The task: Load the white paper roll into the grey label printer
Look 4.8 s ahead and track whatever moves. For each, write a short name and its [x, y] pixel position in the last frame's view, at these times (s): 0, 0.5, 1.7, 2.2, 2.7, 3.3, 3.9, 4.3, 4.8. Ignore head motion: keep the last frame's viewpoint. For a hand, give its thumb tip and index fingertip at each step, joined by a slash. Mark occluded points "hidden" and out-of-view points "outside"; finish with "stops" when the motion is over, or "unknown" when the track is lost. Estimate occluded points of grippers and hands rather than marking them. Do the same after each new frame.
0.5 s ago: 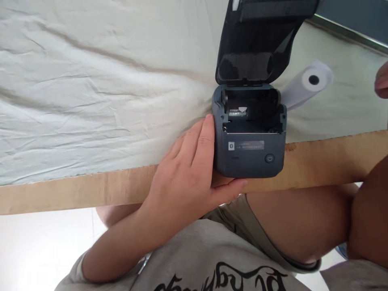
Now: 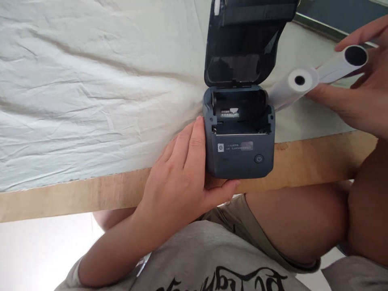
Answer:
white paper roll with narrow core: [292, 87] [292, 87] [291, 95] [290, 92] [301, 73] [246, 106] [238, 112] [238, 129] [241, 136]
left hand: [232, 170]/[208, 117] [235, 173]/[214, 115] [233, 174]/[211, 115] [234, 173]/[210, 117] [234, 173]/[207, 118] [237, 174]/[205, 116] [236, 175]/[207, 118] [234, 174]/[235, 139] [228, 174]/[234, 158]

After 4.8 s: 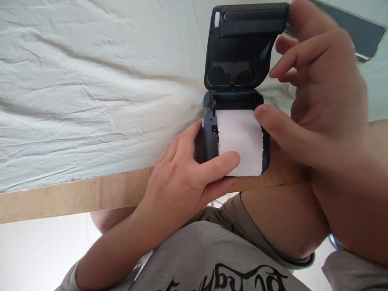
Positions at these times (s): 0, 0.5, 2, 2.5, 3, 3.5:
white paper roll with narrow core: [239, 136] [243, 151] hidden [247, 151] stops
right hand: [257, 110]/[266, 83] [256, 107]/[262, 82] [245, 119]/[236, 97] [243, 119]/[234, 96] [240, 111]/[231, 92] [251, 111]/[239, 87]

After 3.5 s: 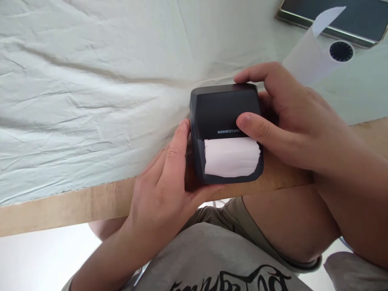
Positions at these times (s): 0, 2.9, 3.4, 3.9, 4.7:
white paper roll with narrow core: [232, 156] hidden hidden [372, 54] [372, 54]
white paper roll with wide core: [315, 57] [315, 57] [315, 57] [324, 55] [278, 98]
left hand: [230, 178]/[194, 108] [165, 158]/[155, 157] unknown

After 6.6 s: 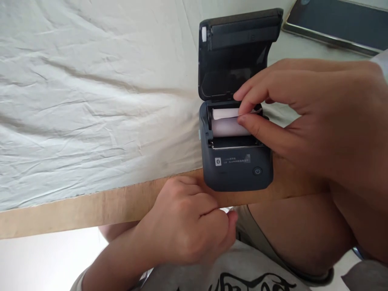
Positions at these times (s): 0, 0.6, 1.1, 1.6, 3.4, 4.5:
white paper roll with wide core: [232, 123] [241, 143] [244, 161] [245, 166] [245, 166] [349, 63]
left hand: [234, 207]/[201, 242] [227, 194]/[232, 163] [231, 192]/[232, 163] [229, 191]/[226, 141] [232, 182]/[202, 132] [232, 186]/[207, 133]
right hand: [240, 111]/[238, 119] [272, 105]/[269, 60] [247, 129]/[228, 82] [230, 141]/[199, 116] unknown

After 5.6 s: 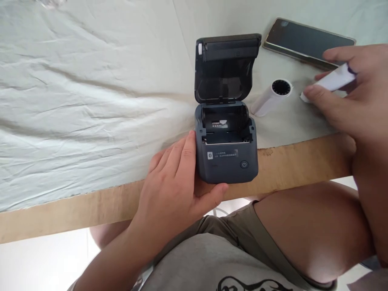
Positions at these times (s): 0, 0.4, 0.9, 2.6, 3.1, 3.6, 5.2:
white paper roll with narrow core: [332, 82] [324, 87] [251, 118] [231, 161] [230, 161] [230, 161] [225, 142]
left hand: [222, 177]/[200, 132] [220, 176]/[199, 130] [224, 178]/[202, 130] [206, 179]/[221, 170] [212, 178]/[213, 130] [226, 183]/[205, 125] [232, 186]/[205, 125]
right hand: [296, 89]/[324, 52] [291, 99]/[302, 66] [276, 128]/[286, 91] [284, 121]/[283, 134] [219, 135]/[275, 141] [248, 123]/[267, 151] [225, 123]/[228, 119]

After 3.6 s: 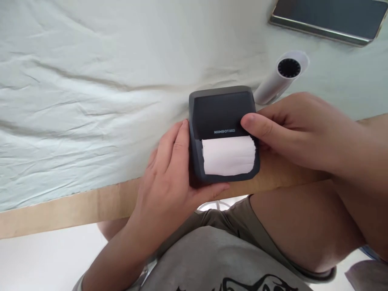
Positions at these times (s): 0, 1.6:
white paper roll with narrow core: [228, 155] [225, 137]
right hand: [244, 115]/[270, 145] [224, 115]/[227, 111]

